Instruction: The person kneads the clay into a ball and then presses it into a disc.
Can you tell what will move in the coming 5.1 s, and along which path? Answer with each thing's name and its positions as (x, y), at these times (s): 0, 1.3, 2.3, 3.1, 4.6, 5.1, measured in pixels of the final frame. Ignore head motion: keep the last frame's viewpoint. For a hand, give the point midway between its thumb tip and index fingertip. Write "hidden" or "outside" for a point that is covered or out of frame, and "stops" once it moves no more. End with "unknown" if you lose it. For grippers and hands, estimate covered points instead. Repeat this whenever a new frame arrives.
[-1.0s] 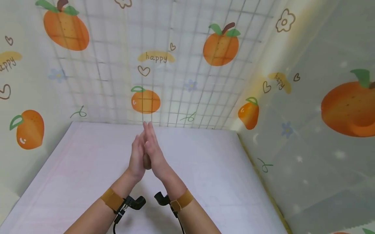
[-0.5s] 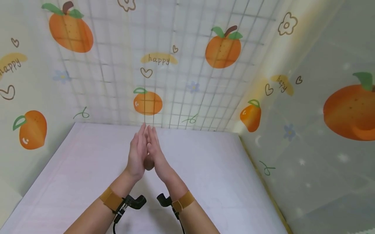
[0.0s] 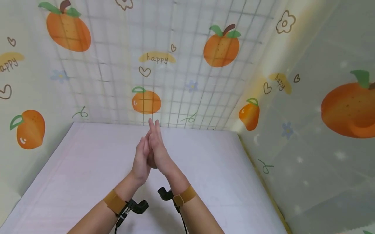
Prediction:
left hand: (161, 131) (155, 129) (161, 135) (162, 135) (162, 135) (153, 128)
right hand: (164, 125) (159, 131) (165, 129) (164, 128) (158, 127) (159, 131)

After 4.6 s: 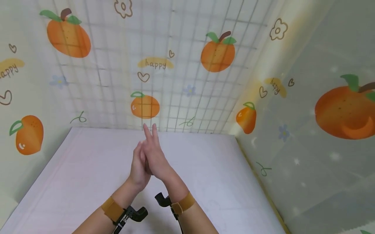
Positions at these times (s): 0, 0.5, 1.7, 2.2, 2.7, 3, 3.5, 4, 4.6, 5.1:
left hand: (161, 139) (152, 131) (154, 135) (159, 139) (154, 135) (159, 141) (151, 135) (153, 134) (159, 138) (157, 139)

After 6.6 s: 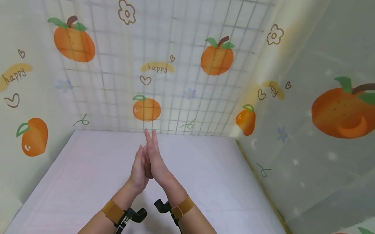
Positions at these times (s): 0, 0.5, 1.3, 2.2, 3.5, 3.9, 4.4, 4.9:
left hand: (160, 141) (152, 138) (154, 137) (156, 138) (156, 139) (160, 140) (156, 137) (161, 141)

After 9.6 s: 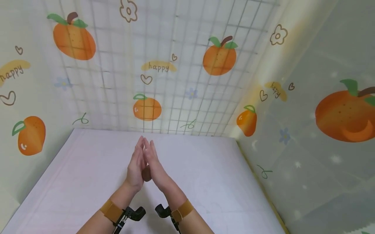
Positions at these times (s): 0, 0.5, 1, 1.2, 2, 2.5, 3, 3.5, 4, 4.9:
left hand: (154, 140) (159, 144) (155, 140) (160, 144) (159, 150) (156, 139) (164, 146) (160, 142) (157, 139) (152, 136)
right hand: (159, 142) (159, 137) (156, 142) (155, 138) (154, 138) (159, 139) (162, 134) (161, 141) (162, 138) (159, 140)

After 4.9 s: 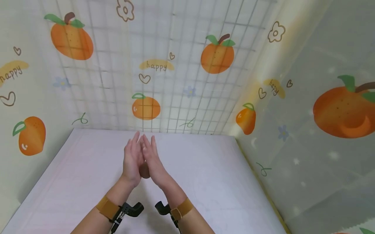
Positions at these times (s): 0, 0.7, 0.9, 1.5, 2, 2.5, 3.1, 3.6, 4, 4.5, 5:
left hand: (151, 135) (153, 137) (154, 138) (154, 135) (161, 141) (151, 135) (150, 138) (158, 142) (149, 135) (154, 139) (151, 137)

